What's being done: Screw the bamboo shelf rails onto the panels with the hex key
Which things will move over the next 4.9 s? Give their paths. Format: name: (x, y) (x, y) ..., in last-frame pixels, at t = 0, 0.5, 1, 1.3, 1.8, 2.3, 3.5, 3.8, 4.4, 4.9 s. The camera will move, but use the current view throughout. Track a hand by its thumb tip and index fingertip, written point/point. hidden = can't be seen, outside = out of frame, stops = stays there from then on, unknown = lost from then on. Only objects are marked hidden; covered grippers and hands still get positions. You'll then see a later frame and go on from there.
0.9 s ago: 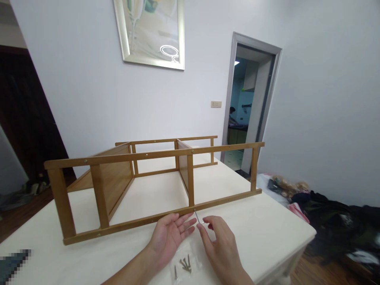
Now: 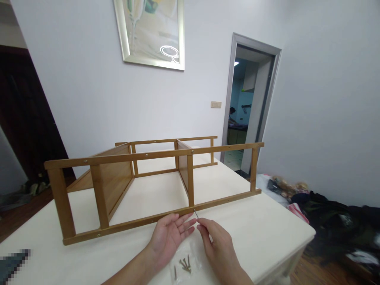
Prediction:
right hand: (203, 227)/(196, 223) (201, 229)/(196, 222) (201, 219)/(201, 227) (204, 219)/(203, 218) (204, 226)/(202, 218) (204, 224)/(204, 226) (204, 230)/(195, 223) (200, 228)/(196, 224) (200, 227)/(197, 225) (202, 226)/(198, 229)

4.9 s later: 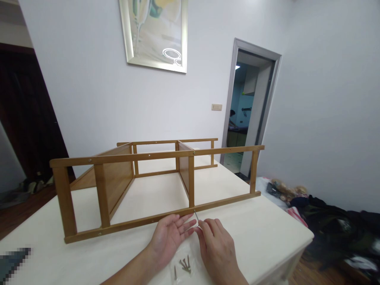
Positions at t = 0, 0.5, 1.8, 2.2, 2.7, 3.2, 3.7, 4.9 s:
bamboo shelf frame: (185, 169) (185, 169) (184, 169) (184, 170) (184, 171) (186, 177) (186, 178) (192, 178)
metal hex key: (198, 219) (197, 219) (199, 216) (210, 196) (200, 200) (199, 208) (201, 207) (206, 197)
left hand: (181, 216)/(185, 215) (181, 216)/(182, 216) (176, 206)/(185, 211) (176, 206)/(184, 211) (177, 208)/(185, 212) (185, 215)/(185, 215) (179, 220)/(180, 225) (194, 180)/(197, 162)
right hand: (202, 227)/(198, 230) (201, 225)/(199, 231) (202, 225)/(195, 223) (206, 207)/(204, 204) (202, 207)/(200, 209) (204, 217)/(199, 218) (204, 218)/(199, 216) (211, 204)/(204, 201)

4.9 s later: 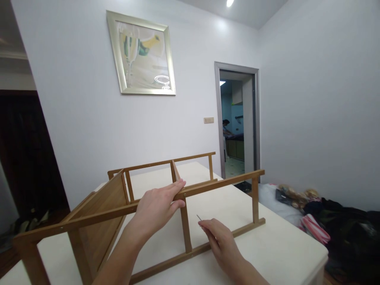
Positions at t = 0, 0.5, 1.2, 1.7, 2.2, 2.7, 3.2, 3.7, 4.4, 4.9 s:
metal hex key: (200, 219) (194, 202) (199, 203) (195, 207) (190, 210) (195, 265) (194, 266) stops
right hand: (206, 228)/(198, 225) (203, 219)/(192, 212) (208, 213)/(201, 207) (204, 217)/(196, 212) (201, 222)/(192, 216) (204, 274)/(193, 278) (204, 282)/outside outside outside outside

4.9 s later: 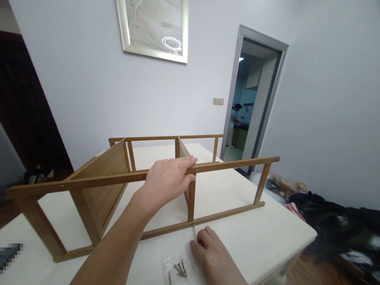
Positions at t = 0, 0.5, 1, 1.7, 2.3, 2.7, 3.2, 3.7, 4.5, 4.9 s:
metal hex key: (195, 233) (195, 232) (194, 230) (195, 230) (198, 232) (205, 214) (213, 179) (202, 176) stops
right hand: (197, 247)/(196, 256) (202, 248)/(195, 254) (200, 246)/(193, 243) (200, 248)/(193, 252) (198, 242)/(195, 251) (214, 214)/(210, 222) (221, 183)/(215, 192) (210, 174)/(205, 184) (207, 182)/(203, 184) (201, 189)/(195, 185)

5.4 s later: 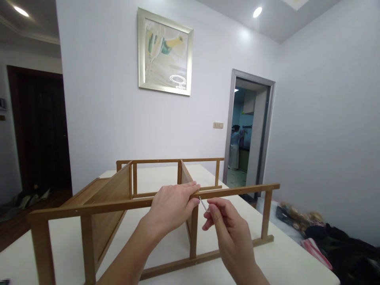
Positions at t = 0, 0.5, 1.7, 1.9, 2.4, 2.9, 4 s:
right hand: (212, 206)/(207, 203) (212, 213)/(209, 207) (211, 224)/(203, 211) (207, 221)/(202, 212) (206, 209)/(207, 216) (206, 202)/(206, 204) (211, 213)/(210, 212)

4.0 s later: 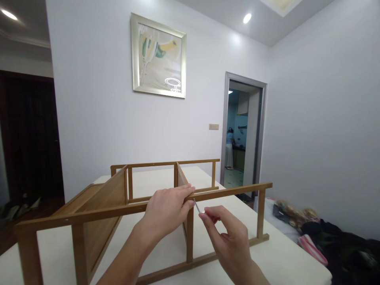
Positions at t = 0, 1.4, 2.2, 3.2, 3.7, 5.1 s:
right hand: (205, 215)/(204, 214) (199, 218)/(194, 213) (198, 217)/(196, 214) (199, 209)/(196, 208) (203, 215)/(200, 212) (203, 222)/(191, 210)

